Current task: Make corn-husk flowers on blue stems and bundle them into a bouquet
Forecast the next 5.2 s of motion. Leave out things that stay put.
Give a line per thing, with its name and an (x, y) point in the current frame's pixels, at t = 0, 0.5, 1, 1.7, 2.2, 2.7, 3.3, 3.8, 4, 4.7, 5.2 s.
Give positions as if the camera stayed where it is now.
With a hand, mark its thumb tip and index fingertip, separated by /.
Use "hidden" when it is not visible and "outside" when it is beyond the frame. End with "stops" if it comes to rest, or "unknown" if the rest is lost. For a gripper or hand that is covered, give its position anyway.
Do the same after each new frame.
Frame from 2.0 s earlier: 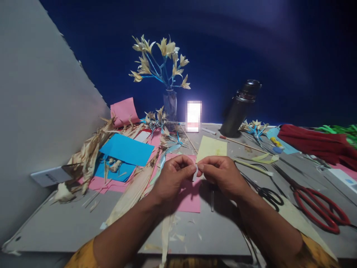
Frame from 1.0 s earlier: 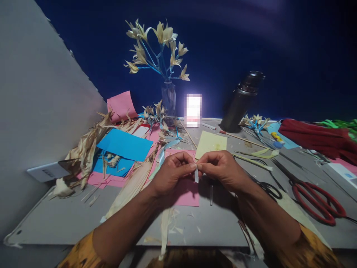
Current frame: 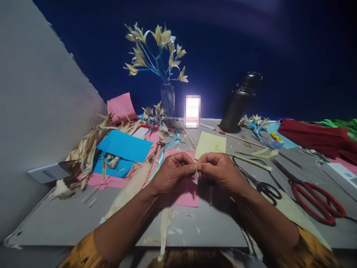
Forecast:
small strip of white tape: (196, 174) (196, 166) (191, 164) (191, 165) (192, 167) (192, 167) (193, 169) (192, 168) (192, 167) (194, 170) (193, 171)
left hand: (199, 168)/(193, 169) (197, 165)/(194, 166) (194, 167)/(192, 169) (192, 169)/(190, 171) (192, 172)/(192, 175) (191, 172)/(190, 175) (194, 170)/(191, 174) (192, 171)/(190, 174) (193, 171)/(190, 174) (195, 172)/(193, 176) (193, 173)/(190, 175)

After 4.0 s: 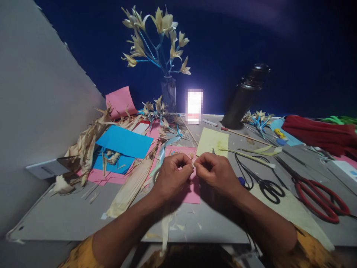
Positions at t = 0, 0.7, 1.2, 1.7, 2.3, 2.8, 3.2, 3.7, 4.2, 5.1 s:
small strip of white tape: (194, 165) (196, 167) (195, 168) (195, 165) (193, 162) (192, 160) (193, 161) (192, 163) (196, 156) (198, 158)
left hand: (195, 168)/(192, 171) (197, 169)/(195, 174) (195, 170)/(192, 172) (194, 168)/(192, 168) (190, 153)/(191, 157) (197, 164)/(193, 159) (198, 165)/(191, 164) (197, 167)/(192, 166) (189, 158)/(192, 165) unknown
right hand: (198, 166)/(198, 171) (202, 167)/(201, 173) (199, 167)/(199, 172) (196, 163)/(197, 169) (201, 158)/(200, 163) (199, 158)/(198, 163) (199, 158)/(198, 164) (196, 159)/(196, 164) (203, 151)/(204, 155) (204, 151)/(203, 156)

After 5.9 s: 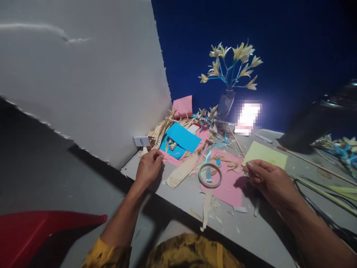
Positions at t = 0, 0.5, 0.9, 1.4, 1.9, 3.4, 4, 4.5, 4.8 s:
small strip of white tape: (243, 167) (244, 165) (244, 165) (256, 159) (282, 173) (282, 183) (271, 186) (272, 186) (262, 181)
small corn-husk flower: hidden hidden (186, 143) (235, 159) (238, 175) (246, 176) (242, 173) (229, 163) (243, 168)
left hand: (162, 156)/(163, 158) (181, 158)/(182, 159) (183, 151)/(182, 153) (242, 174)/(234, 174) (239, 183)/(231, 179) (230, 174)/(236, 176) (234, 176)/(231, 176) (233, 172)/(225, 170) (250, 180)/(239, 177)
right hand: (248, 163)/(247, 169) (248, 164)/(246, 170) (247, 163)/(246, 170) (259, 159)/(254, 166) (301, 172)/(294, 178) (294, 182)/(297, 189) (275, 186)/(276, 193) (279, 185)/(279, 191) (272, 176)/(267, 180)

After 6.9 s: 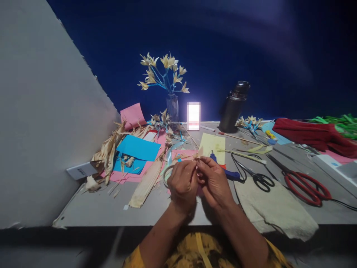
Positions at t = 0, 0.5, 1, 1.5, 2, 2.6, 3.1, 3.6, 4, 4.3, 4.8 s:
small corn-husk flower: (199, 155) (199, 160) (196, 162) (195, 161) (193, 164) (191, 164) (191, 162) (193, 162) (192, 164) (190, 164) (194, 168)
left hand: (196, 170)/(200, 164) (195, 166)/(195, 164) (196, 165)/(193, 164) (198, 167)/(192, 167) (195, 165)/(196, 167) (195, 165)/(193, 166) (190, 163)/(189, 171) (194, 167)/(192, 172) (196, 168)/(192, 174) (195, 167)/(192, 174) (197, 172)/(189, 176)
right hand: (197, 161)/(200, 160) (200, 162)/(201, 161) (197, 164)/(197, 164) (196, 166)/(199, 166) (195, 168)/(195, 165) (197, 167)/(195, 167) (194, 167)/(193, 167) (198, 171)/(195, 169) (196, 168)/(194, 171) (196, 169)/(194, 174) (196, 175)/(197, 174)

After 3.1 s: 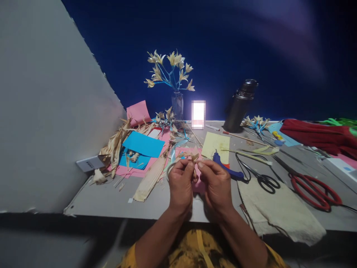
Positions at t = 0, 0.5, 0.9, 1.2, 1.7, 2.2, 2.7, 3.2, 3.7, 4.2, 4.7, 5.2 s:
small corn-husk flower: (195, 159) (197, 159) (196, 161) (194, 161) (198, 165) (204, 162) (204, 165) (200, 163) (195, 162) (193, 162) (198, 164) (200, 164)
left hand: (194, 160)/(193, 168) (197, 164)/(195, 169) (200, 165)/(195, 171) (199, 164)/(195, 170) (200, 169)/(193, 173) (203, 172)/(200, 169) (204, 174)/(199, 175) (197, 170)/(196, 169) (198, 169)/(195, 170) (199, 171)/(196, 174) (201, 169)/(195, 176) (196, 170)/(197, 172)
right hand: (198, 164)/(197, 164) (202, 168)/(198, 166) (200, 165)/(198, 168) (200, 166)/(197, 171) (199, 172)/(200, 171) (206, 169)/(205, 172) (206, 170)/(205, 174) (205, 170)/(200, 172) (203, 172)/(197, 167) (208, 170)/(204, 168) (204, 170)/(202, 173) (205, 175)/(199, 172)

